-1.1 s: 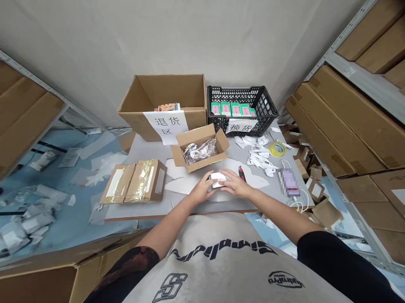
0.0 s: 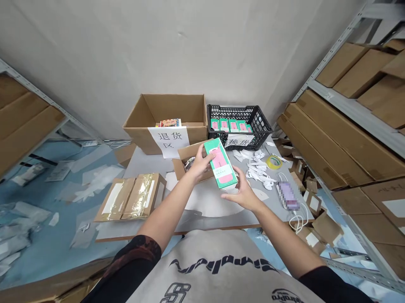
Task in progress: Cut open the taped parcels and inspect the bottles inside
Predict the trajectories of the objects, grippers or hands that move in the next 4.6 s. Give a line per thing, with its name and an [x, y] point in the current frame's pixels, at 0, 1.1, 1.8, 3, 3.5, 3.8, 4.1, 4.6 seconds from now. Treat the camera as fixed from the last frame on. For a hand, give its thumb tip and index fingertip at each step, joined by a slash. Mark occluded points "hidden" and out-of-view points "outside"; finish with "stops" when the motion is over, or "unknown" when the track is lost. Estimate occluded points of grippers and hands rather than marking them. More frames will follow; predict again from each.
green and pink bottle carton: [221, 163] [246, 114] [249, 126] stops
open cardboard box with plastic wrap: [192, 163] [192, 163] [192, 163] [210, 161] [279, 141] [325, 127] [309, 156] hidden
left hand: [216, 154]/[209, 144] [250, 113]/[247, 110] [250, 130]/[250, 130] [194, 183]/[190, 165] unknown
right hand: [224, 193]/[232, 166] [247, 125]/[248, 116] [252, 134]/[251, 130] [224, 173]/[227, 164] unknown

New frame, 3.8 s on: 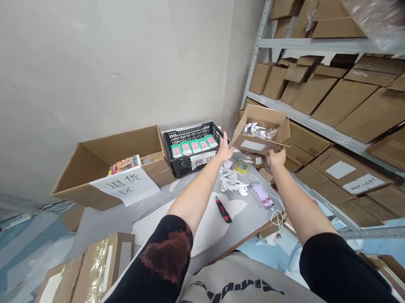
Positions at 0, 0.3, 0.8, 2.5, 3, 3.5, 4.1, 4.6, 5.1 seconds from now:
open cardboard box with plastic wrap: [261, 132] [260, 158] hidden hidden hidden hidden hidden hidden hidden
taped cardboard parcel: [104, 268] [104, 268] [114, 264] [192, 208] [197, 213] [194, 212] [197, 216] [195, 219] [199, 220]
left hand: [236, 148]/[231, 132] [202, 191]/[201, 179] [85, 286]/[79, 277] [176, 222]/[169, 212] [179, 222]/[176, 218] [176, 225]/[173, 219] [179, 231]/[175, 223] [174, 232]/[173, 238] [188, 247]/[188, 227]
right hand: [268, 150]/[274, 147] [227, 177]/[226, 171] [119, 249]/[126, 233] [204, 195]/[203, 197] [206, 204]/[204, 201] [206, 206]/[207, 205] [207, 213]/[207, 207] [205, 213]/[206, 210] [207, 216]/[206, 216]

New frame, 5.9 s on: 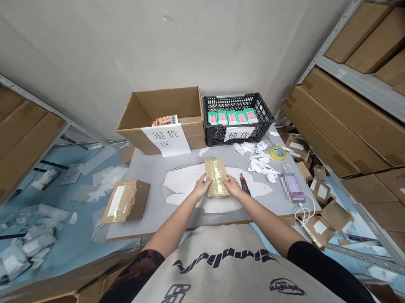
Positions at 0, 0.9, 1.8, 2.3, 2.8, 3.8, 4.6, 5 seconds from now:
taped cardboard parcel: [216, 178] [219, 177] [223, 186] [223, 190] stops
red and black utility knife: [244, 184] [244, 184] [247, 183] [231, 189] [224, 189] [222, 191] [220, 194] [224, 203]
left hand: [212, 179]/[207, 175] [210, 186]/[208, 176] [213, 192]/[212, 183] [217, 204]/[210, 193] [220, 181]/[215, 169] [215, 179]/[213, 171] stops
right hand: [221, 181]/[221, 175] [230, 184]/[229, 179] [246, 186]/[248, 187] [230, 192]/[230, 190] [226, 194]/[226, 182] [227, 194]/[222, 183] [227, 198]/[224, 189] [231, 205]/[228, 201]

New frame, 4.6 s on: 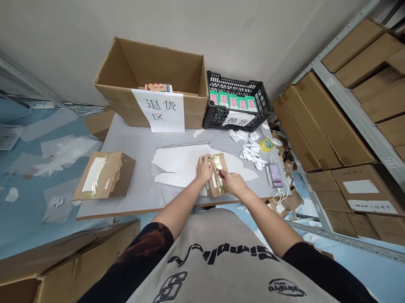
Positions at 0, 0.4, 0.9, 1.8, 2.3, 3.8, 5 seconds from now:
taped cardboard parcel: [217, 174] [218, 174] [219, 175] [211, 170] [213, 170] [213, 171] [210, 167]
red and black utility knife: [222, 175] [227, 183] [228, 185] [227, 176] [234, 180] [241, 180] [235, 182]
left hand: [212, 162]/[211, 155] [212, 161]/[211, 155] [211, 161]/[210, 155] [214, 179]/[217, 174] [214, 178]/[218, 175] [215, 176]/[215, 177] [224, 172]/[217, 179]
right hand: [226, 180]/[222, 171] [230, 186]/[226, 182] [233, 188]/[227, 186] [231, 180]/[225, 177] [238, 184]/[231, 182] [244, 183]/[234, 177] [238, 183]/[230, 176]

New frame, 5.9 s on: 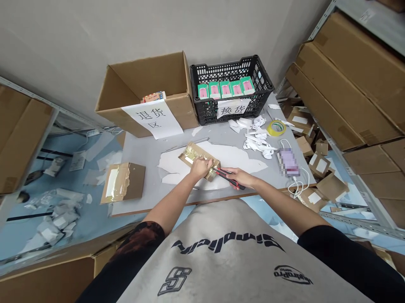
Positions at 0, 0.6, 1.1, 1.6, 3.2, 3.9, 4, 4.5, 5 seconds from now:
taped cardboard parcel: [199, 161] [198, 160] [198, 162] [197, 163] [197, 165] [193, 166] [193, 167] [194, 165] [196, 167]
red and black utility knife: [229, 178] [225, 177] [228, 182] [222, 180] [222, 165] [212, 165] [215, 165] [228, 184] [226, 180]
left hand: [212, 161]/[208, 170] [212, 175]/[210, 168] [211, 177]/[209, 169] [212, 175]/[208, 169] [204, 167]/[207, 165] [202, 175]/[202, 173] [203, 178]/[203, 173] [201, 183]/[211, 161] [204, 183]/[211, 160]
right hand: [225, 176]/[220, 169] [226, 177]/[223, 168] [227, 181]/[224, 172] [222, 180]/[220, 172] [214, 170]/[218, 169] [212, 171]/[210, 164] [213, 171]/[213, 164] [226, 181]/[224, 174] [224, 178]/[221, 171]

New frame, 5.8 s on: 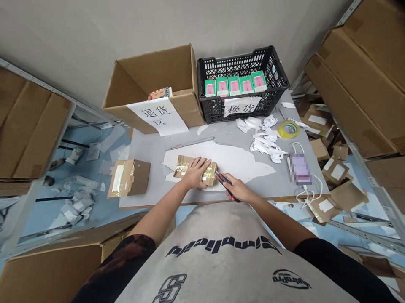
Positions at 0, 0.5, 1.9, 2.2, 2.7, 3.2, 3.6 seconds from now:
taped cardboard parcel: [196, 171] [194, 170] [204, 173] stops
red and black utility knife: [227, 186] [231, 175] [212, 157] [210, 157] [211, 158] [210, 157] [207, 156]
left hand: [205, 186]/[210, 161] [201, 182]/[197, 162] [211, 177]/[201, 160] stops
right hand: [224, 183]/[220, 176] [227, 175]/[230, 173] [215, 162]/[217, 157] [216, 164]/[216, 158] [215, 163]/[217, 158] stops

